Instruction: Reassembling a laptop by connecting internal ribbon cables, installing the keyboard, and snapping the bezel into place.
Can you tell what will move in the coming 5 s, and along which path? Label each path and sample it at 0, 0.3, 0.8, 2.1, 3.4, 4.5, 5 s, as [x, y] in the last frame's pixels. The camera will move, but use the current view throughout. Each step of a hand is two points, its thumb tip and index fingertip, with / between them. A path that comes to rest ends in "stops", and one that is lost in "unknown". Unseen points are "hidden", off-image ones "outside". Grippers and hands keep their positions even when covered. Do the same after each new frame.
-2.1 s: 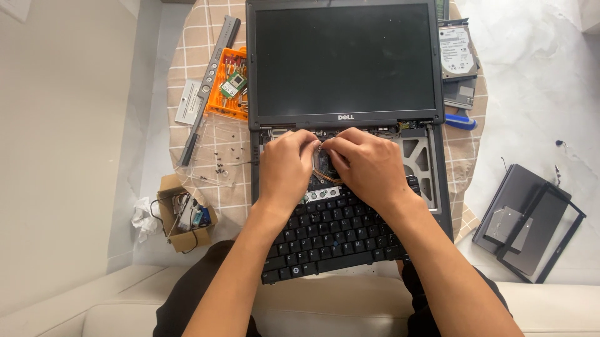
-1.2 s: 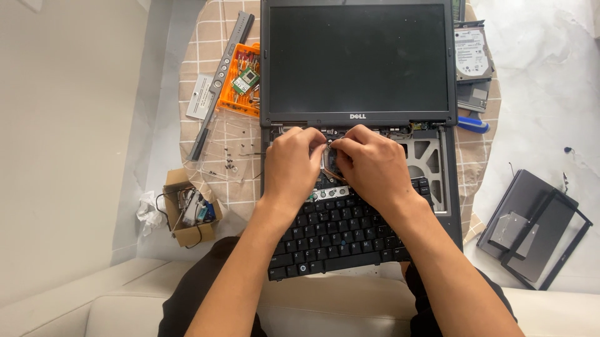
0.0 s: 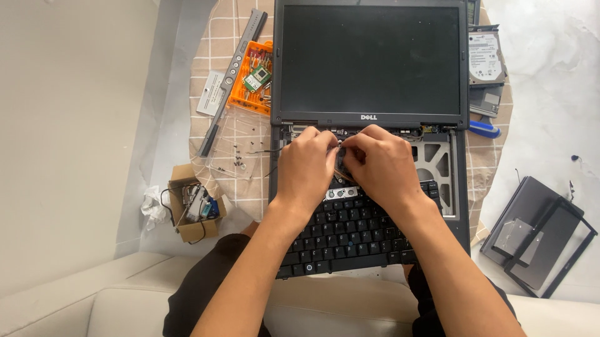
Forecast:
thin black and white antenna wires: [339, 144] [340, 144] [343, 145] [349, 145] [313, 145] stops
left hand: [333, 149]/[335, 146] [333, 148]/[335, 145] [333, 150]/[336, 145] [365, 180]/[351, 146] [311, 157]/[307, 161] [306, 164]/[309, 167] [304, 171]/[306, 169]
right hand: [348, 150]/[346, 147] [349, 148]/[346, 143] [353, 152]/[350, 133] [376, 160]/[371, 155] [330, 136]/[318, 138] [330, 140]/[315, 141] [330, 145]/[315, 142]

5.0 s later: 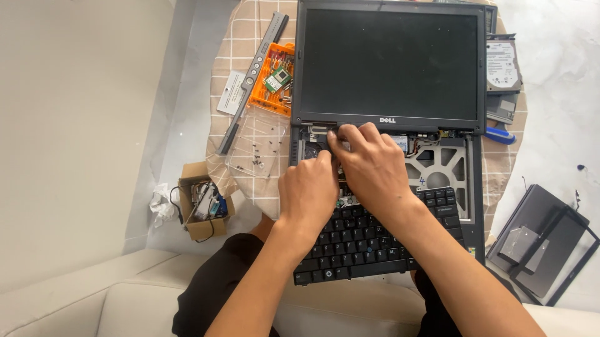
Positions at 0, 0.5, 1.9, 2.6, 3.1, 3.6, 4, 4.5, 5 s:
thin black and white antenna wires: [330, 147] [332, 148] [332, 154] [327, 163] [325, 167] [324, 169] [321, 172] stops
left hand: [323, 171]/[323, 170] [332, 165]/[326, 169] [326, 173]/[325, 176] [317, 175]/[314, 177] [310, 174]/[316, 174] [306, 177]/[312, 179] [307, 189]/[311, 172] [284, 168]/[282, 159] [294, 156]/[290, 154]
right hand: [349, 147]/[334, 143] [352, 148]/[333, 143] [362, 162]/[339, 165] [349, 176]/[333, 178] [343, 179]/[331, 181] [352, 179]/[331, 182] [348, 180]/[324, 179] [347, 184]/[316, 189] [339, 194]/[310, 192]

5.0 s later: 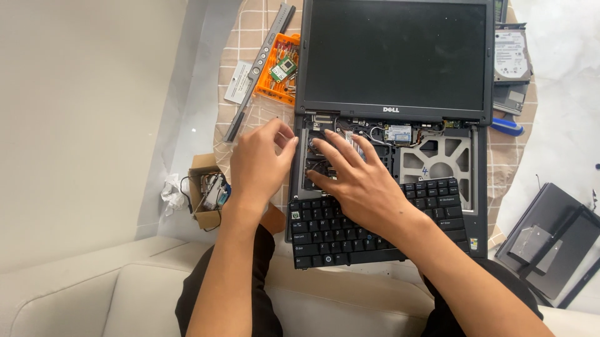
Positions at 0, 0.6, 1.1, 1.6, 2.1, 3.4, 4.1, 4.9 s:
thin black and white antenna wires: [322, 162] [320, 162] [320, 162] [321, 163] [320, 165] [336, 139] [333, 143] [333, 138]
left hand: [296, 142]/[292, 140] [298, 142]/[296, 141] [297, 139]/[296, 141] [298, 140]/[296, 141] [299, 140]/[297, 142] [325, 171]/[335, 157] [329, 173]/[333, 166] [330, 176]/[334, 160]
right hand: [340, 179]/[312, 178] [332, 195]/[315, 183] [335, 189]/[314, 175] [332, 189]/[312, 175] [329, 194]/[310, 178] [367, 151]/[342, 149] [365, 157]/[336, 143] [362, 151]/[336, 136]

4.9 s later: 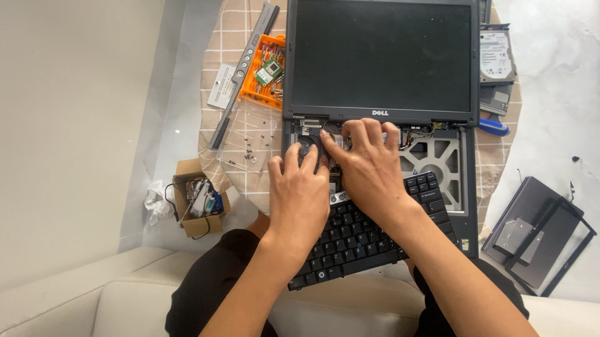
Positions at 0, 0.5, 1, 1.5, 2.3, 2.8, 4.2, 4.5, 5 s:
black laptop keyboard: [359, 230] [359, 230] [359, 230] [359, 230] [407, 194] [399, 171] [334, 63] [418, 92] [424, 179]
left hand: [321, 183]/[324, 166] [319, 185]/[325, 173] [321, 183]/[325, 168] [324, 216]/[318, 173] [329, 239]/[333, 149] [340, 154]/[319, 112] [281, 106]/[291, 108] [286, 107]/[296, 106] [288, 130]/[303, 128]
right hand: [352, 155]/[325, 141] [356, 153]/[326, 137] [353, 147]/[325, 137] [384, 148]/[360, 143] [476, 162]/[493, 126] [459, 150]/[471, 129] [320, 173]/[324, 121] [339, 175]/[337, 160] [393, 177]/[369, 168]

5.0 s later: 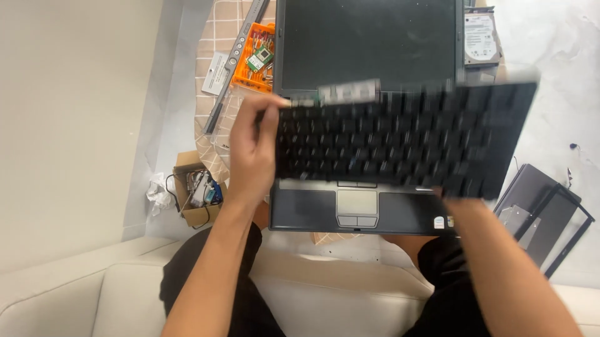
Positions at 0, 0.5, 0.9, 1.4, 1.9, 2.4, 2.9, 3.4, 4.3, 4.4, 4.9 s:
black laptop keyboard: [392, 139] [408, 207] [391, 197] [385, 186] [381, 175] [380, 176] [381, 174] [381, 178] [376, 158] [375, 153] [369, 142]
left hand: [271, 104]/[286, 102] [308, 208]/[305, 197] [308, 210]/[304, 205] [303, 195]/[296, 186] [298, 189]/[292, 178] [298, 189]/[290, 177] [300, 187]/[294, 177] [298, 193]/[292, 180] [294, 156]/[300, 143] [295, 141]/[301, 134] [300, 120]/[302, 109]
right hand: [381, 157]/[358, 149] [338, 189]/[326, 179] [333, 168]/[329, 163] [331, 157]/[327, 158] [330, 156]/[333, 160] [327, 154]/[329, 157] [319, 156]/[324, 147] [329, 161]/[326, 143] [349, 98]/[354, 125] [428, 71]/[410, 89] [446, 142]/[467, 99]

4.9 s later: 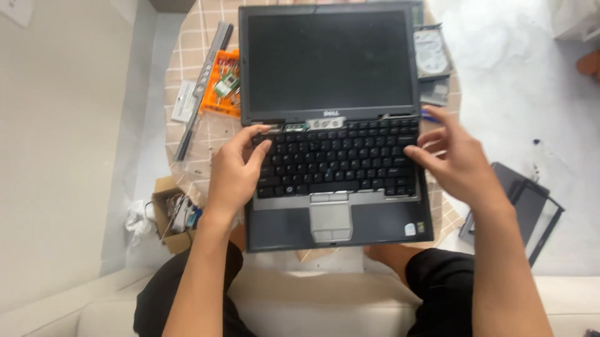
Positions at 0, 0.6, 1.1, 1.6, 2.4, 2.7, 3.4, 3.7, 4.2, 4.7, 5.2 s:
left hand: [268, 142]/[270, 131] [286, 164]/[271, 135] [286, 164]/[273, 138] [296, 186]/[309, 143] [318, 169]/[324, 139] [319, 168]/[327, 137] [322, 166]/[328, 135] [319, 173]/[328, 143] [337, 166]/[353, 138] [336, 167]/[352, 137] [326, 169]/[329, 142]
right hand: [407, 151]/[423, 110] [395, 166]/[406, 120] [390, 156]/[406, 122] [380, 165]/[397, 134] [374, 154]/[400, 134] [374, 163]/[390, 137] [355, 156]/[351, 144] [372, 160]/[363, 151] [410, 127]/[430, 125] [379, 132]/[424, 118] [382, 132]/[420, 121]

